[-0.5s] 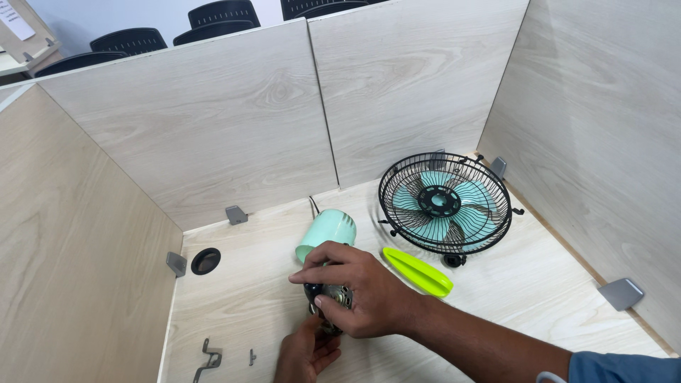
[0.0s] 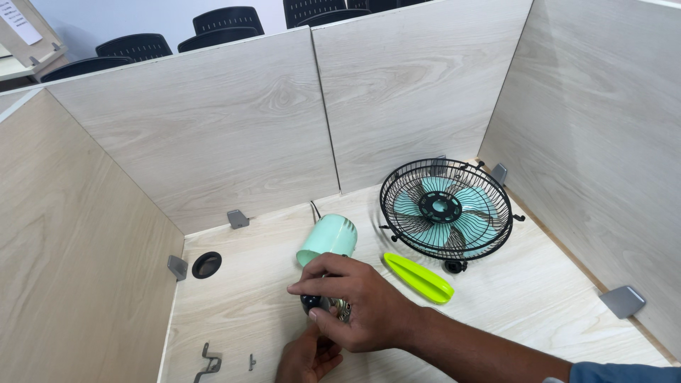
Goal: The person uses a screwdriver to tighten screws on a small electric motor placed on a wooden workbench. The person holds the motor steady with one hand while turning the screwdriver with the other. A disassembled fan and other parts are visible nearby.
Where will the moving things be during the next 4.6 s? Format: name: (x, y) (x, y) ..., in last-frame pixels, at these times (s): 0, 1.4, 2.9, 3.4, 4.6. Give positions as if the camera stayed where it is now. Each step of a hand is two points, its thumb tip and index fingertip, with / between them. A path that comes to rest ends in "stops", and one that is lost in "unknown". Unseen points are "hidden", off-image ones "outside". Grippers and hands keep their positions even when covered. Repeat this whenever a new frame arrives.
right hand: (316, 321)/(291, 294) (304, 334)/(288, 308) (305, 329)/(302, 302) (304, 325)/(298, 301) (317, 334)/(291, 306)

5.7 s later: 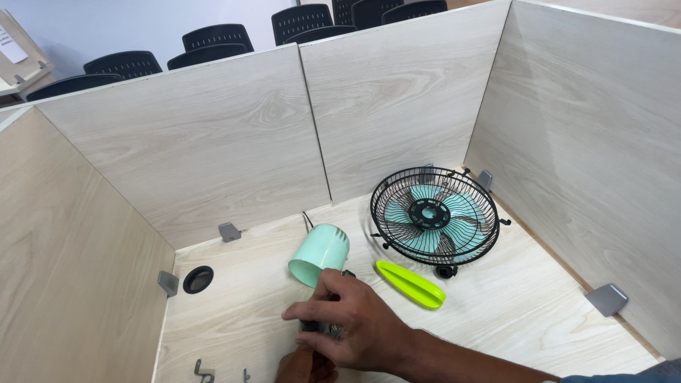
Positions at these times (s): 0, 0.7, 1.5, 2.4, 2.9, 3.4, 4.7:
right hand: (304, 348)/(290, 318) (311, 336)/(294, 298) (317, 338)/(288, 309) (327, 343)/(280, 340) (328, 346)/(292, 345) (315, 342)/(289, 312) (302, 346)/(289, 314)

